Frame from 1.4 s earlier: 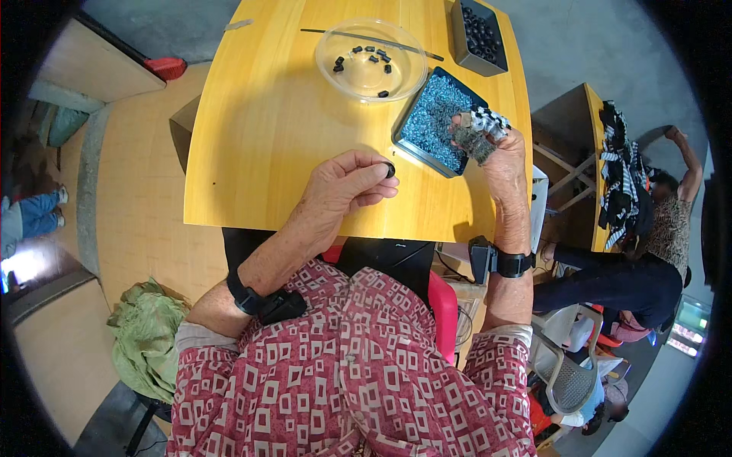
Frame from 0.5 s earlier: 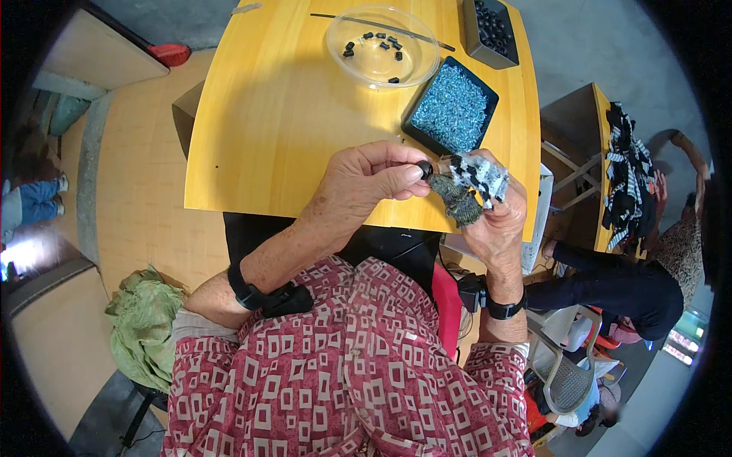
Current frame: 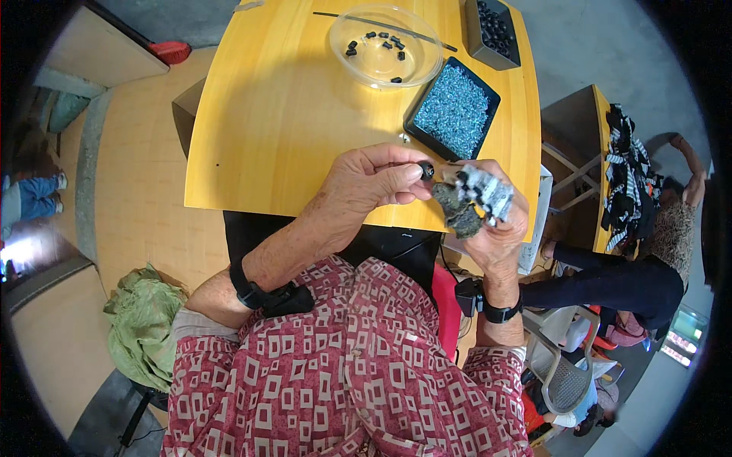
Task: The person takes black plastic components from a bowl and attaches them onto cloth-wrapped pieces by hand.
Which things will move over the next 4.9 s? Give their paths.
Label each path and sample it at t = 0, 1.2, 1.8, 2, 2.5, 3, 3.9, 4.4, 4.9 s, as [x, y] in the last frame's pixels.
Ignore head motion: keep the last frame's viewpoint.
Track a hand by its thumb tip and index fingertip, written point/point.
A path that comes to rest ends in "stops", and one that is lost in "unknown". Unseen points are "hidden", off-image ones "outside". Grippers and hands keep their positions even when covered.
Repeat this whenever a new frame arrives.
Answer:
round black plastic shell: [426, 170] hidden [412, 147] [415, 153] [416, 158] [419, 162] [426, 172] stops
small black plastic plunger: hidden hidden [441, 140] [438, 152] [432, 155] [444, 162] [441, 173] [431, 176] [428, 170]
right hand: [445, 200]/[451, 182] [414, 47]/[407, 42] [443, 159]/[450, 129] [444, 171]/[453, 148] [436, 175]/[446, 149] [448, 177]/[454, 158] [446, 189]/[456, 173] [446, 193]/[448, 180] [417, 190]/[433, 173]

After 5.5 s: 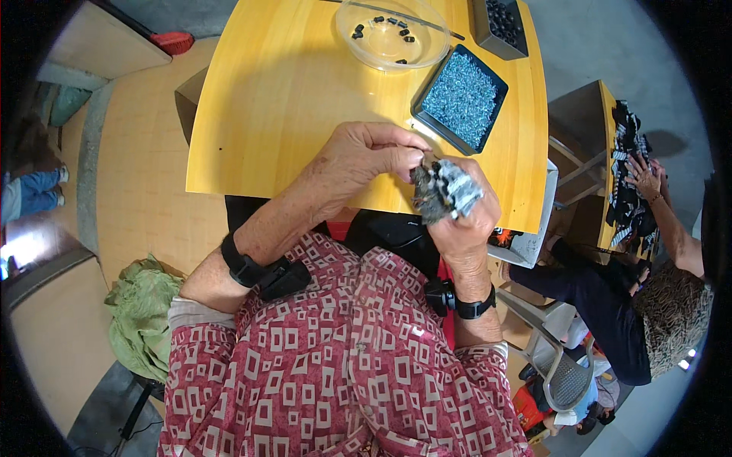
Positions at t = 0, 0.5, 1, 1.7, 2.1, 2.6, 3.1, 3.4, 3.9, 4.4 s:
round black plastic shell: [424, 166] [420, 170] [428, 174] [434, 182] [433, 180] [432, 178] [435, 179] [434, 178] [433, 177] [433, 183]
left hand: [419, 158]/[427, 149] [413, 174]/[418, 166] [421, 180]/[424, 173] [426, 188]/[434, 177] [428, 187]/[434, 177] [424, 185]/[430, 174] [425, 186]/[431, 177] [422, 182]/[426, 178] [421, 183]/[426, 173] [420, 186]/[425, 156]
right hand: [426, 183]/[434, 173] [431, 189]/[437, 177] [444, 194]/[448, 182] [453, 197]/[460, 178] [456, 196]/[458, 186] [434, 200]/[446, 179] [424, 199]/[443, 181] [417, 199]/[433, 181] [427, 201]/[444, 180] [420, 201]/[441, 187]

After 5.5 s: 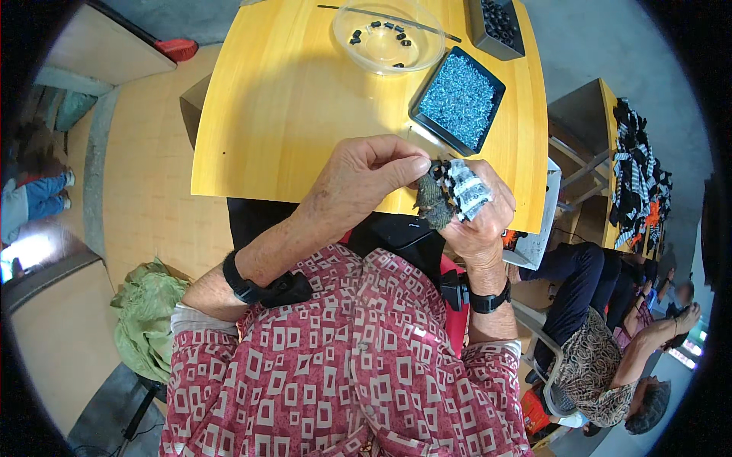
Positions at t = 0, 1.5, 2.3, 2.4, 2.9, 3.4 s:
left hand: [423, 168]/[427, 165] [215, 115]/[215, 95] [318, 141]/[327, 126] [322, 145]/[332, 135] [323, 154]/[331, 149] [324, 166]/[333, 160]
right hand: [429, 193]/[445, 179] [439, 192]/[441, 178] [514, 122]/[512, 106] [510, 100]/[508, 86] [517, 22]/[519, 21] [552, 35]/[553, 37]

